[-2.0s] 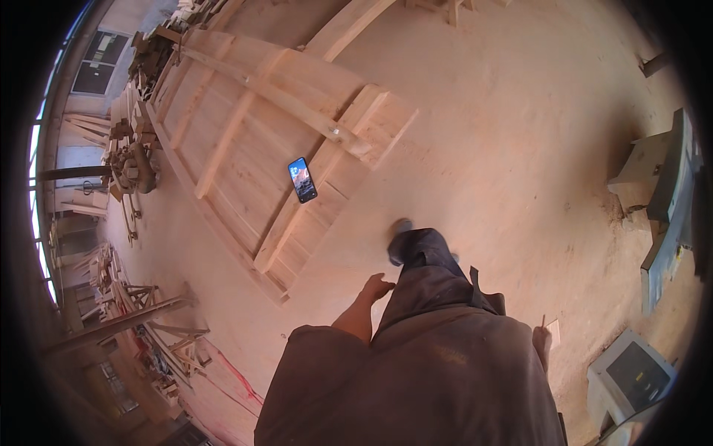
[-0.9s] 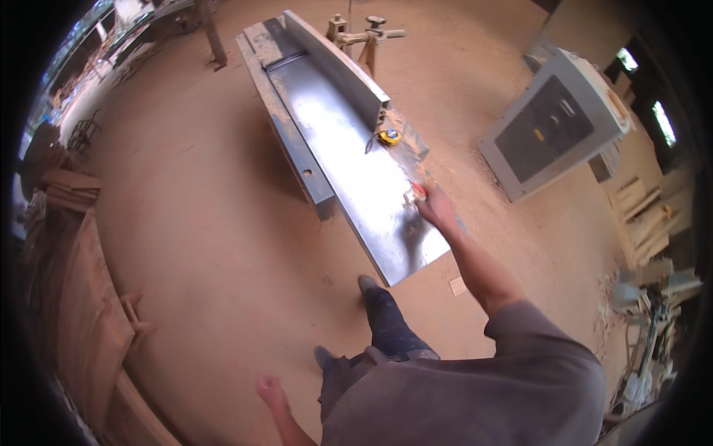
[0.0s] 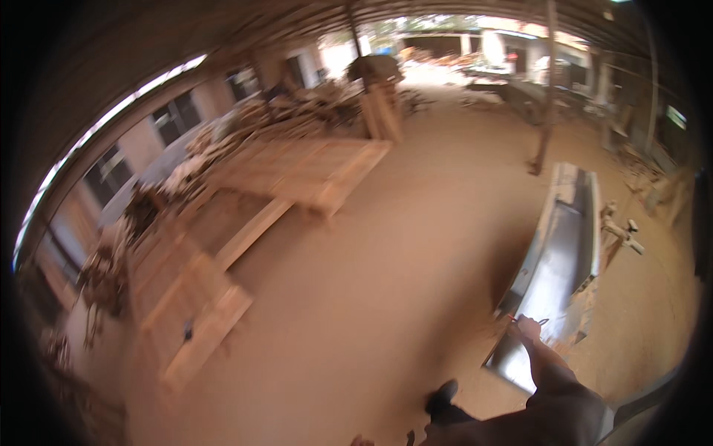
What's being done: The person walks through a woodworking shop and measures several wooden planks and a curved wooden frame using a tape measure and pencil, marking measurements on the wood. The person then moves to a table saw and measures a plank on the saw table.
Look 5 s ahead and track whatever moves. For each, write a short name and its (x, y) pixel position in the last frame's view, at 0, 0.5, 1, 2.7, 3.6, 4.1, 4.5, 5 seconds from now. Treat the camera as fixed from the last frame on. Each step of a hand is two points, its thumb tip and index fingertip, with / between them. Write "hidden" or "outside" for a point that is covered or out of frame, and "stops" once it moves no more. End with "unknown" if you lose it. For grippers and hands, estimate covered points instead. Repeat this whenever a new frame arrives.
yellow tape measure: (535, 323) (371, 436) (251, 435) hidden hidden hidden hidden hidden
red carpenter pencil: (515, 320) (378, 403) (249, 434) hidden hidden hidden hidden hidden
left hand: (368, 442)/(362, 440) outside outside unknown
right hand: (510, 332)/(516, 330) (388, 439)/(398, 432) (257, 438)/(259, 435) unknown

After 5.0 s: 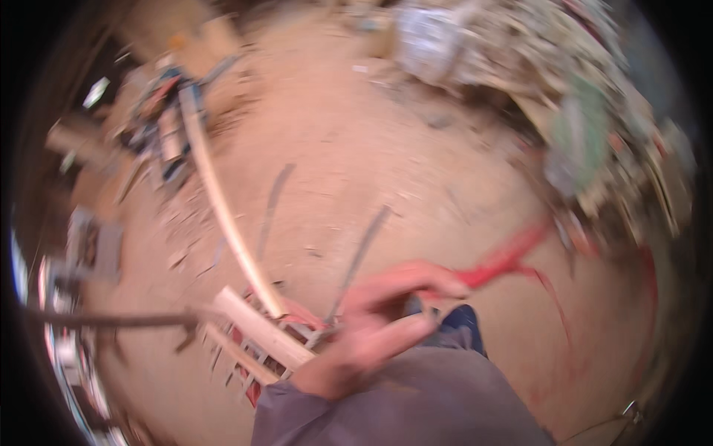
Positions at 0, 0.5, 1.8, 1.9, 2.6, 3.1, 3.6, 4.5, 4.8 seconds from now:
yellow tape measure: (516, 348) (536, 209) (300, 65) (289, 61) (241, 73) (272, 42) (269, 9) outside outside
red carpenter pencil: hidden hidden hidden (293, 64) (268, 58) (279, 44) (274, 12) hidden hidden
left hand: (421, 331)/(449, 305) (450, 151)/(441, 144) (289, 65)/(283, 67) (270, 64)/(263, 68) (208, 89)/(203, 104) (227, 44)/(226, 44) (247, 59)/(249, 63) (268, 17)/(269, 18) (266, 11)/(265, 14)
right hand: (491, 372)/(490, 375) (533, 207)/(531, 210) (306, 64)/(303, 69) (300, 60)/(299, 66) (268, 57)/(272, 60) (276, 46)/(276, 48) (270, 14)/(269, 16) (312, 7)/(312, 9) outside

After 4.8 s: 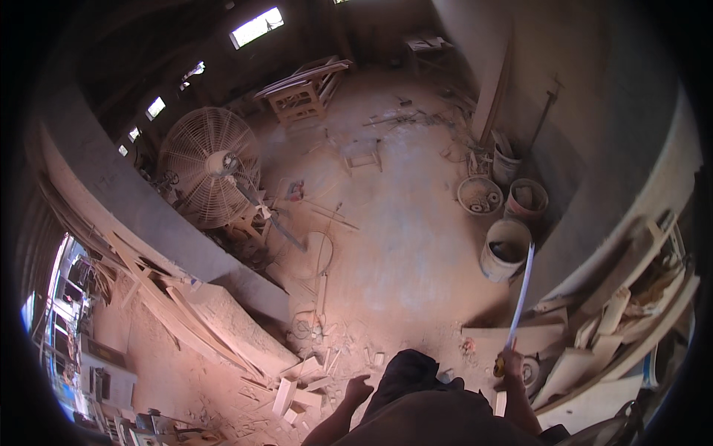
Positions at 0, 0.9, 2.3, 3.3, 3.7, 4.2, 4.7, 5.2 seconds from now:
yellow tape measure: (516, 318) (491, 178) (418, 81) (338, 70) (324, 77) (306, 81) (293, 80) (290, 83)
red carpenter pencil: hidden (492, 187) (421, 79) (339, 66) (334, 70) (318, 74) (302, 75) (298, 79)
left hand: (370, 389)/(368, 377) (385, 175)/(382, 172) (381, 82)/(379, 84) (333, 77)/(336, 79) (316, 81)/(317, 84) (296, 86)/(296, 89) (283, 84)/(284, 86) (282, 85)/(282, 87)
right hand: (501, 352)/(498, 358) (483, 192)/(482, 192) (416, 81)/(416, 82) (336, 68)/(336, 69) (331, 72)/(331, 72) (315, 76)/(316, 76) (301, 75)/(300, 76) (296, 80)/(295, 81)

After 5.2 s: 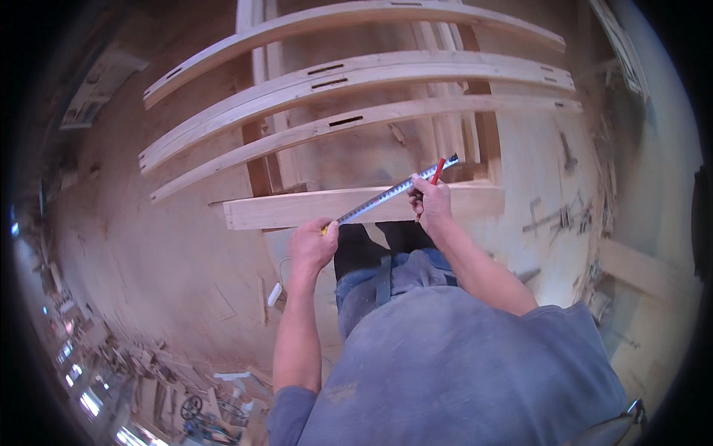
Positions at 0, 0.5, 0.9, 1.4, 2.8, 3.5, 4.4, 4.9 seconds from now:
yellow tape measure: (381, 198) (430, 212) (401, 202) (397, 193) (397, 198) (398, 199) (396, 197) (410, 176)
red carpenter pencil: (433, 182) (432, 233) (410, 233) (402, 230) (399, 231) (403, 230) (401, 230) (395, 197)
left hand: (336, 223)/(332, 224) (369, 223)/(368, 194) (360, 215)/(371, 185) (388, 168)/(388, 168) (394, 168)/(396, 163) (395, 168)/(397, 163) (395, 167)/(397, 162) (371, 188)/(371, 188)
right hand: (413, 176)/(412, 184) (419, 226)/(406, 234) (404, 230)/(401, 235) (397, 230)/(396, 230) (400, 234)/(398, 220) (400, 234)/(402, 221) (398, 233)/(397, 221) (377, 187)/(374, 184)

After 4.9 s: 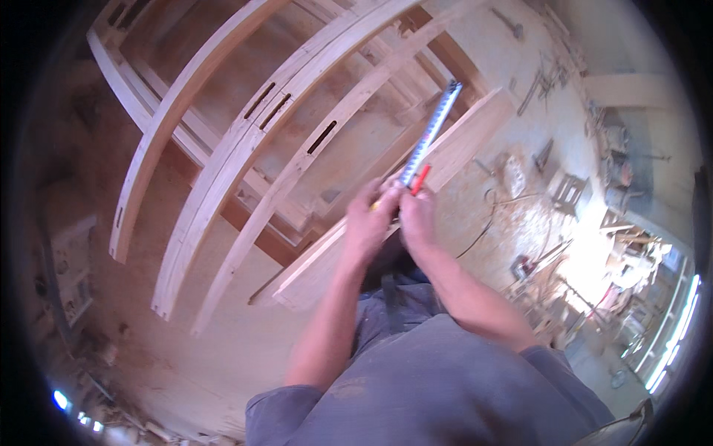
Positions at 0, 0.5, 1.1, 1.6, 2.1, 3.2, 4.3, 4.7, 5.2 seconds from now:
yellow tape measure: (420, 151) (323, 158) (318, 153) (317, 153) (318, 153) (318, 150) (322, 143) (324, 140) (324, 138)
red carpenter pencil: (420, 181) (384, 96) (373, 89) (371, 88) (367, 90) (357, 97) stops
left hand: (394, 190)/(389, 186) (277, 220)/(270, 220) (277, 203)/(271, 206) (279, 196)/(269, 201) (284, 193)/(273, 201) (283, 189)/(271, 199) (293, 170)/(278, 183) (299, 162)/(288, 178) (297, 162)/(289, 179)
right hand: (396, 183)/(391, 182) (361, 113)/(365, 118) (356, 104)/(362, 111) (352, 104)/(361, 112) (353, 106)/(361, 113) (344, 116)/(350, 120) stops

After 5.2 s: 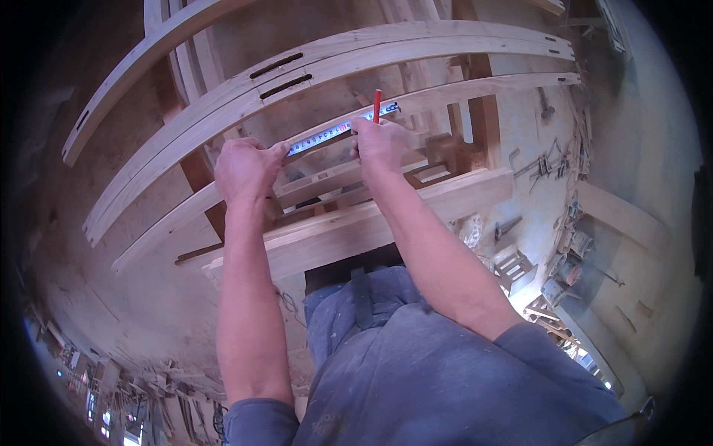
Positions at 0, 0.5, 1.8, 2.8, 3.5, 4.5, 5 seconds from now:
yellow tape measure: (323, 136) (326, 135) (307, 141) (308, 140) (311, 139) (322, 134) (318, 135)
red carpenter pencil: (377, 109) (420, 126) (344, 114) (341, 111) (350, 105) (375, 128) (375, 126)
right hand: (353, 121)/(357, 129) (401, 103)/(381, 119) (315, 130)/(316, 126) (312, 127)/(315, 124) (321, 110)/(317, 105) (368, 122)/(358, 115) (369, 120)/(359, 113)

